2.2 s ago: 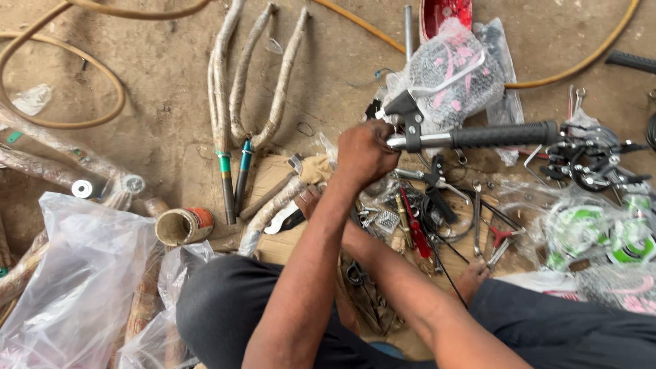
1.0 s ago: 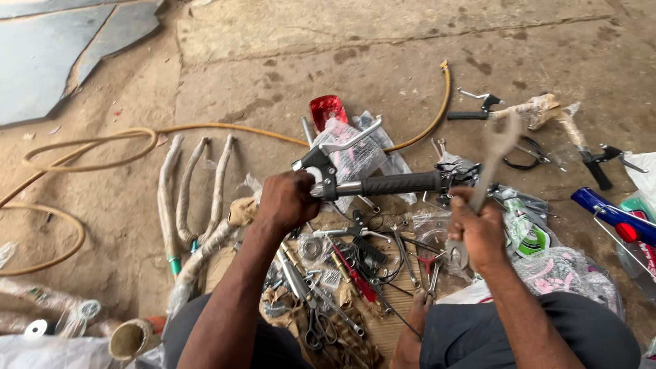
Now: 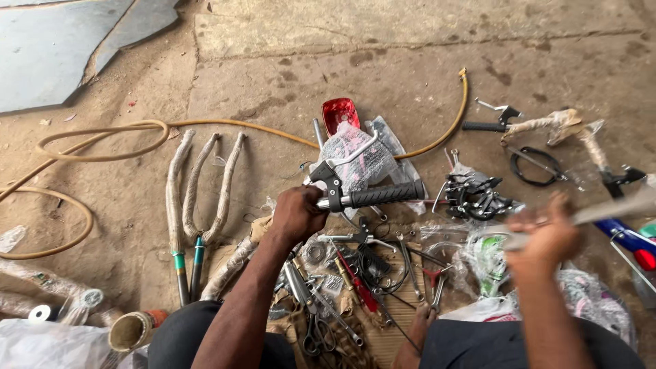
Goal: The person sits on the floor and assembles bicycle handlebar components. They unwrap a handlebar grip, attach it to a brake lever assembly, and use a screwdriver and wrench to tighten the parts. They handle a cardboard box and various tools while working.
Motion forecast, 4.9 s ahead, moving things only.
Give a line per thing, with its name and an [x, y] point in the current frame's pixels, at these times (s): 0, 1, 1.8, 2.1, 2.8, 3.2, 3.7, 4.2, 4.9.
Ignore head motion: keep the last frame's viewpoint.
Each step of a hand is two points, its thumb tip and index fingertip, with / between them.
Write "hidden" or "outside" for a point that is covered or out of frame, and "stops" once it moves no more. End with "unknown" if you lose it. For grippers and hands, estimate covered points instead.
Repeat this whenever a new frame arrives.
wrapped bicycle handlebar: [261, 229] [250, 236] [269, 220] [288, 213] [284, 238] [254, 244] [236, 261] [243, 247] [253, 244]
large flat steel wrench: [589, 215] [416, 217] [395, 204] [462, 187] [414, 194] [393, 197] [458, 191] [390, 208] [386, 208]
left hand: [322, 207]/[319, 209] [313, 212]/[306, 212] [284, 215]/[273, 211] [300, 215]/[295, 217] [335, 201]/[325, 201] [312, 214]/[301, 218] [294, 224]/[285, 231] [294, 214]/[291, 221] [300, 215]/[295, 218]
right hand: [546, 206]/[527, 205] [405, 239]/[401, 239] [399, 224]/[398, 219] [417, 201]/[413, 199] unknown

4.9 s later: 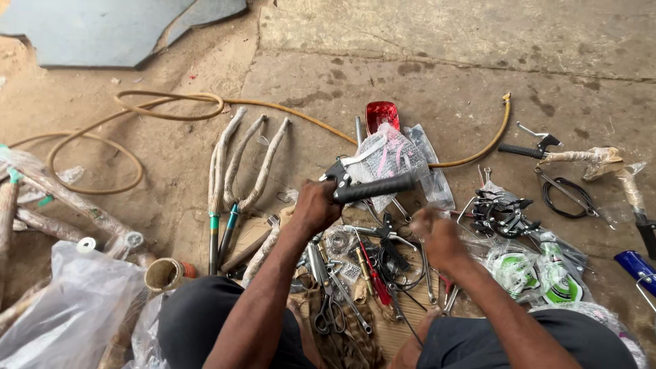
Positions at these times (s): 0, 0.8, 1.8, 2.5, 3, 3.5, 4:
wrapped bicycle handlebar: [287, 217] [283, 220] [294, 228] [315, 207] [334, 236] [332, 215] [320, 220]
large flat steel wrench: [423, 200] [415, 206] [397, 245] [359, 294] [371, 284] stops
left hand: [334, 198]/[329, 200] [331, 203]/[329, 206] [334, 213]/[332, 214] [297, 138]/[297, 149] [333, 180]/[321, 175] [404, 254]/[392, 236] [368, 302]/[382, 264]
right hand: [427, 216]/[425, 220] [418, 222]/[415, 222] [388, 264]/[388, 268] [356, 302]/[360, 266] [418, 271]/[408, 252] [442, 216]/[443, 213] [401, 244]/[403, 238]

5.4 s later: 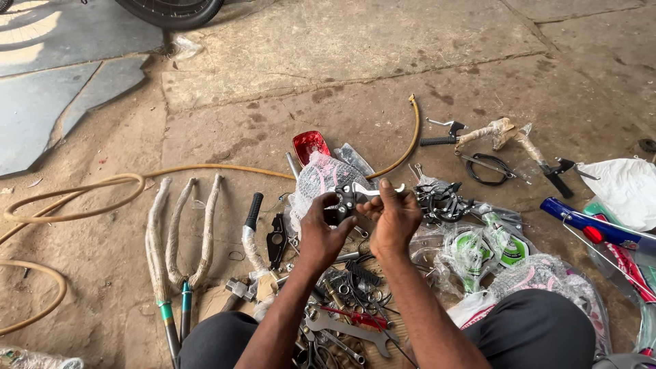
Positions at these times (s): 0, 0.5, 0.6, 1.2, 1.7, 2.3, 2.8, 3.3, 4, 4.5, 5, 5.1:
black and silver brake lever: [356, 197] [329, 185] [322, 184] [322, 180] [303, 166] [320, 175] [325, 175] [329, 182] [332, 186] [328, 187] [331, 198] [333, 199]
red-handled screwdriver: [359, 318] [359, 318] [359, 318] [343, 323] [359, 262] [378, 259] [379, 268] [383, 269] [388, 273] [373, 263] [393, 270] [394, 257]
left hand: [352, 218]/[333, 196] [324, 204]/[321, 200] [316, 202]/[323, 204] [313, 196]/[320, 196] [290, 188]/[298, 185] [303, 192]/[308, 184] [305, 193]/[311, 184] [318, 195]/[319, 185] [319, 201]/[320, 191] [315, 203]/[320, 192] [320, 209]/[323, 198] [321, 210]/[324, 201]
right hand: [384, 182]/[385, 194] [365, 206]/[366, 201] [365, 230]/[367, 231] [353, 321]/[358, 317] [362, 282]/[364, 270] [392, 286]/[392, 260] [402, 283]/[388, 268] [403, 284]/[389, 274] [402, 284]/[392, 270] [391, 289]/[387, 255] [411, 274]/[400, 259] [411, 274]/[406, 250]

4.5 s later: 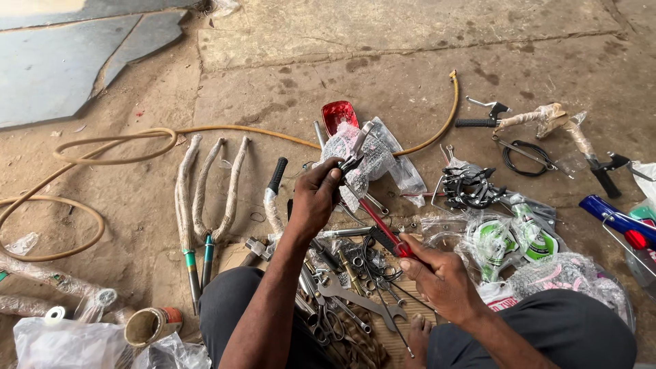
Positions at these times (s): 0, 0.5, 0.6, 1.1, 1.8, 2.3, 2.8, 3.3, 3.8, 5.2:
wrapped bicycle handlebar: [278, 234] [278, 234] [278, 234] [278, 234] [278, 234] [278, 234] [278, 234] [278, 234] [278, 234] [296, 238]
black and silver brake lever: [354, 158] [356, 169] [358, 170] [364, 171] [398, 195] [407, 199] [398, 189] [405, 201] [406, 200] [416, 209]
red-handled screwdriver: [392, 237] [410, 246] [413, 234] [422, 243] [421, 270] [429, 288] [423, 289] [432, 290] [428, 298] [391, 260]
left hand: [339, 171]/[345, 161] [343, 179]/[347, 168] [344, 180]/[348, 171] [351, 181]/[353, 173] [385, 203]/[381, 180] [394, 210]/[388, 191] [384, 198]/[382, 189] [393, 209]/[390, 199] [394, 211]/[391, 201] [389, 278]/[385, 260]
right hand: [406, 265]/[406, 232] [428, 253]/[419, 238] [428, 254]/[427, 230] [436, 255]/[432, 238] [414, 268]/[402, 251] [411, 250]/[403, 248] [407, 248]/[395, 235] [404, 249]/[404, 247] [397, 244]/[400, 242] [421, 212]/[408, 207]

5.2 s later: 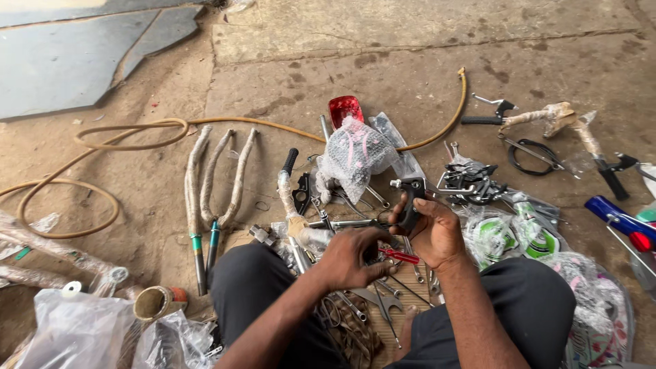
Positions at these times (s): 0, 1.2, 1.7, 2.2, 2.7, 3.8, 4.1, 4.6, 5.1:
wrapped bicycle handlebar: [296, 225] [302, 215] [315, 216] [314, 215] [315, 213] [311, 216] [313, 217] [306, 221] [309, 214]
black and silver brake lever: [411, 200] [373, 219] [424, 200] [371, 191] [375, 197] [358, 199] [364, 201] [348, 214] [360, 213]
black rubber handlebar grip: [385, 235] [385, 235] [385, 235] [385, 235] hidden [435, 227] [423, 224] [379, 225] [393, 228]
left hand: [383, 266]/[380, 250] [353, 234]/[357, 222] [353, 225]/[352, 227] [358, 220]/[353, 219] [362, 218]/[359, 216] [356, 220]/[350, 219] [359, 227]/[357, 223] [344, 235]/[338, 232] [355, 234]/[359, 221]
right hand: [416, 203]/[404, 198] [353, 225]/[356, 217] [391, 233]/[399, 228] [355, 220]/[363, 215] [380, 237]/[380, 222] [434, 237]/[433, 222] [417, 237]/[422, 221] [379, 238]/[377, 218] [401, 244]/[390, 216]

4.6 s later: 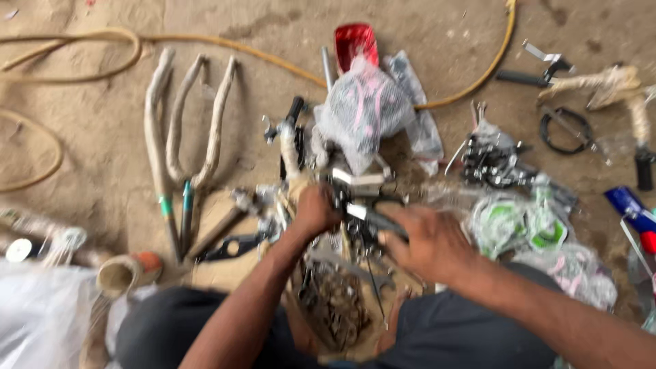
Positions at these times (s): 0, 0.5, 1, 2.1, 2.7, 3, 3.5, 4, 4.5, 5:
wrapped bicycle handlebar: [297, 187] [302, 185] [307, 195] [299, 189] [285, 187] [328, 189] [363, 156] [370, 171] [359, 167] [341, 165]
black and silver brake lever: [346, 182] [363, 189] [388, 235] [349, 195] [241, 99] [256, 140] [228, 114] [264, 137] [288, 136] [257, 147]
black rubber handlebar grip: [390, 224] [407, 231] [412, 255] [366, 225] [270, 141] [197, 227] [196, 186] [230, 194] [245, 183] [224, 199]
left hand: [340, 207]/[334, 203] [355, 213]/[361, 198] [362, 245]/[369, 220] [344, 217]/[341, 206] [278, 154]/[275, 153] [281, 164]/[272, 151] [226, 130]/[249, 125] [261, 140]/[272, 134] [280, 152]/[287, 142] [259, 158]/[265, 152]
right hand: [387, 237]/[386, 210] [412, 247]/[405, 214] [407, 260]/[403, 228] [372, 241]/[370, 222] [364, 184]/[359, 195] [344, 187]/[329, 196] [356, 176]/[358, 173] [354, 183]/[362, 181] [342, 186]/[345, 170] [387, 206]/[392, 179]

